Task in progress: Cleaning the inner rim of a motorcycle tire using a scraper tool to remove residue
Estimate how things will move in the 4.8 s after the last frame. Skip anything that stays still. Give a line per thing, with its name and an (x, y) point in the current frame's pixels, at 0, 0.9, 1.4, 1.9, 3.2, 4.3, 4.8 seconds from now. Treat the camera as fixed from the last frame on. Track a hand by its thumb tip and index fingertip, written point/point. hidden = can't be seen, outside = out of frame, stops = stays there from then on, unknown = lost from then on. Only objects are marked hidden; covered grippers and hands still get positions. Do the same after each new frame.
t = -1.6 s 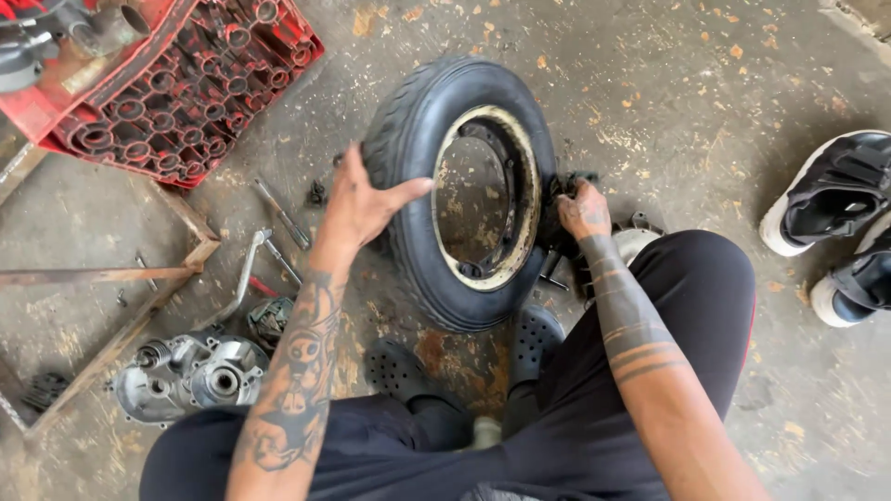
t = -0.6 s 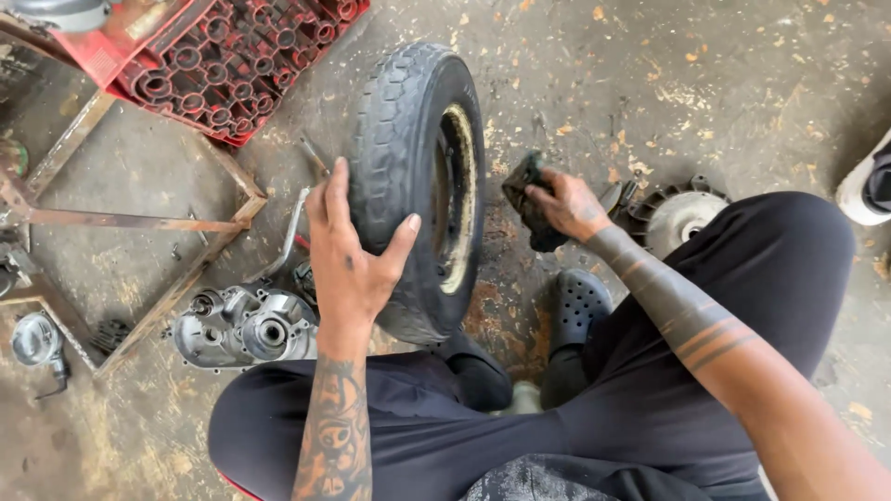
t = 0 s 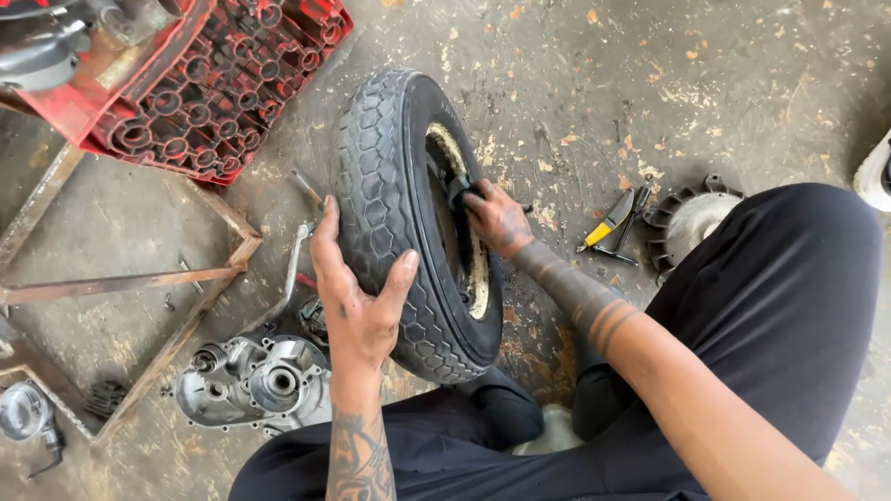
black scooter tire with cream rim: (418, 223) (417, 205) (399, 204) (380, 204) stops
dirty dark green rag: (461, 195) (600, 129) stops
yellow utility knife scraper: (607, 224) (607, 224) (550, 189) (453, 163) (464, 189) (467, 173) (473, 208)
left hand: (418, 258)/(337, 200) (386, 245)/(326, 182) (397, 245)/(331, 177) (398, 236)/(327, 168) (396, 237)/(326, 164) (400, 234)/(327, 158) (400, 232)/(327, 155)
right hand: (467, 213)/(466, 202) (619, 188)/(635, 158) (559, 197)/(553, 182) (470, 148)/(470, 148) (479, 186)/(474, 191) (482, 167)/(475, 168) (479, 220)/(477, 216)

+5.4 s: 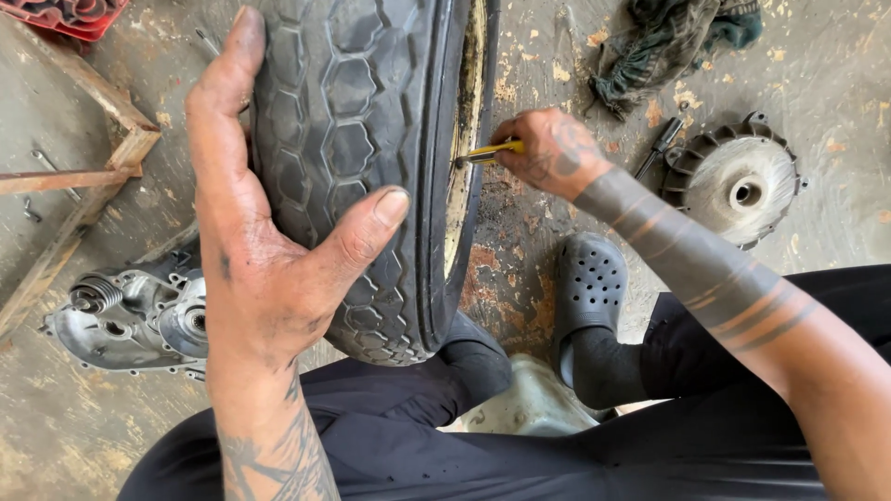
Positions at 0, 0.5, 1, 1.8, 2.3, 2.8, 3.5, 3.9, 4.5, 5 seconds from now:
black scooter tire with cream rim: (373, 153) (381, 153) (385, 146) (391, 100) (387, 123) (393, 146) (446, 117) (447, 115) (439, 119) (440, 118)
yellow utility knife scraper: (498, 150) (507, 151) (485, 177) (613, 117) (628, 163) (556, 191) (492, 199) (492, 185) (483, 202) (482, 209)
left hand: (391, 208)/(255, 32) (398, 207)/(264, 32) (398, 210)/(262, 28) (369, 207)/(244, 27) (376, 206)/(242, 31) (377, 232)/(248, 63) (385, 241)/(258, 65) (394, 250)/(264, 73) (394, 245)/(260, 76) (394, 241)/(258, 70)
right hand: (503, 152)/(494, 146) (510, 158)/(501, 150) (488, 187)/(478, 180) (606, 156)/(618, 110) (627, 156)/(602, 150) (570, 211)/(542, 190) (500, 209)/(484, 196) (499, 189)/(489, 179) (490, 207)/(478, 197) (489, 216)/(478, 205)

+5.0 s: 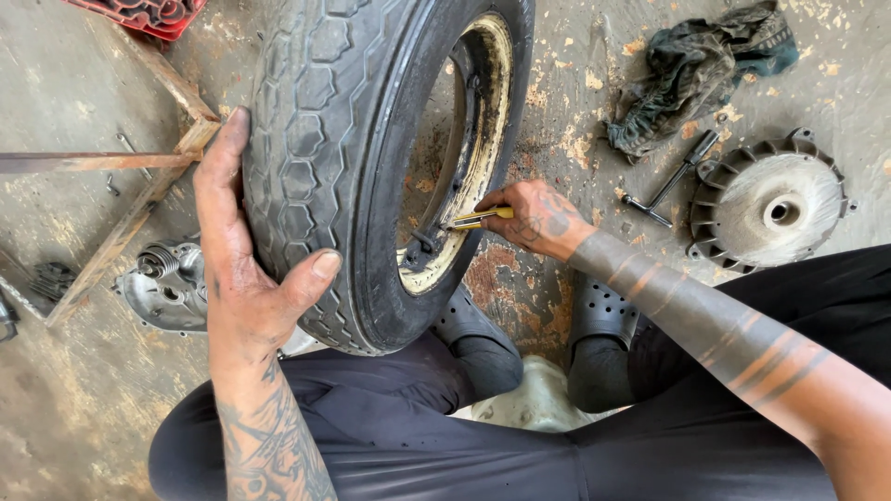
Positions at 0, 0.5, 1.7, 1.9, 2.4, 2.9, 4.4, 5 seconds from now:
black scooter tire with cream rim: (387, 159) (387, 153) (385, 157) (387, 156) (387, 156) (388, 157) (385, 133) (369, 130)
yellow utility knife scraper: (483, 216) (489, 217) (486, 219) (490, 209) (486, 198) (483, 203) (472, 219) (455, 220)
left hand: (338, 258)/(241, 123) (326, 258)/(233, 123) (323, 260)/(230, 119) (323, 260)/(233, 121) (324, 262)/(234, 121) (325, 261)/(233, 121) (297, 263)/(219, 111) (256, 279)/(183, 124)
right hand: (488, 223)/(480, 212) (494, 227)/(484, 215) (493, 228)/(481, 219) (498, 214)/(488, 204) (504, 203)/(489, 189) (492, 210)/(483, 197) (479, 225)/(468, 214) (473, 217)/(463, 207)

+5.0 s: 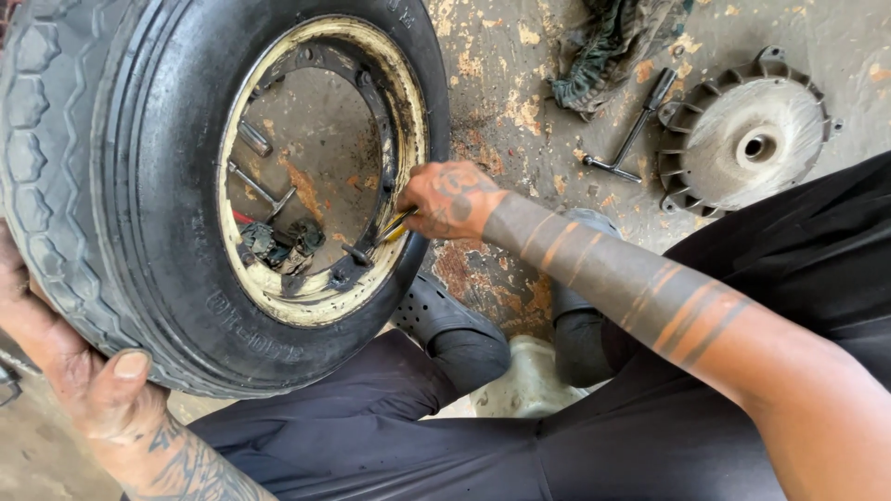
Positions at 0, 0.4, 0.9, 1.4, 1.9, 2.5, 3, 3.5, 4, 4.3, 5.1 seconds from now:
black scooter tire with cream rim: (234, 174) (229, 175) (227, 182) (219, 184) (222, 185) (218, 183) (219, 183) (219, 187) (216, 188) (214, 189) (219, 199)
left hand: (130, 359)/(7, 221) (141, 357)/(7, 228) (148, 356)/(3, 228) (144, 358)/outside (151, 360)/outside (133, 360)/outside (133, 361)/outside (132, 354)/outside (130, 352)/outside (140, 355)/outside (175, 344)/(29, 241)
right hand: (414, 221)/(404, 211) (416, 215)/(411, 207) (412, 224)/(407, 214) (408, 227)/(404, 215) (410, 229)/(403, 216) (410, 232)/(402, 216) (411, 221)/(407, 209) (422, 222)/(402, 201) (413, 221)/(418, 211) (418, 211)/(426, 209) (418, 198)/(430, 199)

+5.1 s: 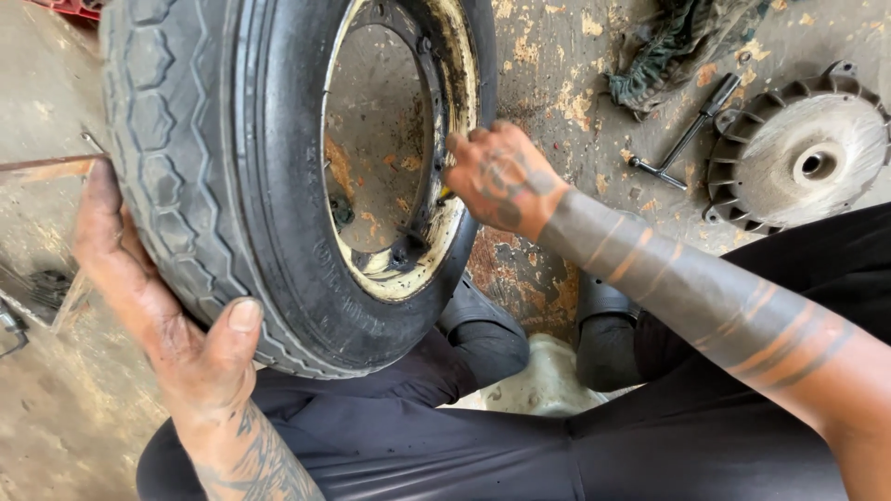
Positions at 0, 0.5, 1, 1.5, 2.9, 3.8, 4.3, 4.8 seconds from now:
black scooter tire with cream rim: (299, 153) (293, 173) (293, 183) (304, 172) (307, 171) (294, 179) stops
yellow utility knife scraper: (445, 191) (442, 200) (437, 211) (433, 221) (431, 225) (464, 165) (466, 154) (460, 132)
left hand: (246, 302)/(104, 176) (263, 305)/(112, 180) (276, 304)/(129, 183) (275, 298)/(125, 181) (267, 303)/(126, 190) (261, 305)/(116, 190) (272, 303)/(125, 189) (264, 303)/(118, 187)
right hand: (466, 179)/(477, 181) (435, 205)/(462, 211) (451, 201)/(465, 204) (463, 207)/(470, 211) (454, 208)/(465, 215) (480, 150)/(490, 155) (483, 149)/(485, 146) (464, 126)/(492, 122)

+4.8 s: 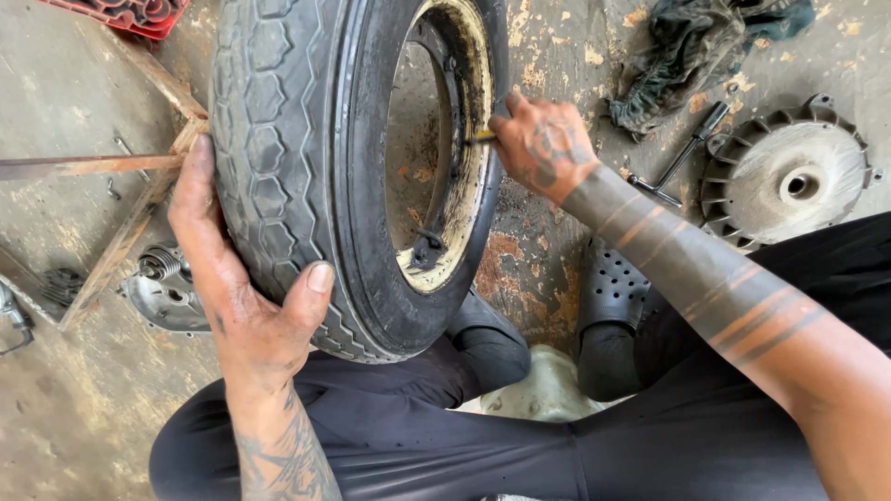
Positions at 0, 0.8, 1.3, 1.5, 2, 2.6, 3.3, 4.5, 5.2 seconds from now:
black scooter tire with cream rim: (359, 159) (356, 153) (358, 149) (360, 149) (359, 147) (338, 144) (324, 162) (316, 246) (313, 183)
yellow utility knife scraper: (482, 136) (472, 114) (473, 117) (473, 133) (547, 86) (658, 109) (603, 204) (653, 185) (679, 109)
left hand: (327, 267)/(205, 151) (341, 269)/(216, 146) (340, 271)/(215, 149) (345, 265)/(218, 143) (342, 268)/(221, 148) (331, 257)/(214, 122) (338, 269)/(232, 129) (315, 283)/(212, 152) (296, 274)/(195, 142)
right hand: (486, 131)/(511, 129) (497, 99)/(496, 105) (483, 106)/(510, 121) (483, 124)/(494, 135) (548, 100)/(534, 90) (651, 145)/(654, 106) (577, 200)/(599, 215) (671, 176)/(622, 195) (694, 119)/(693, 106)

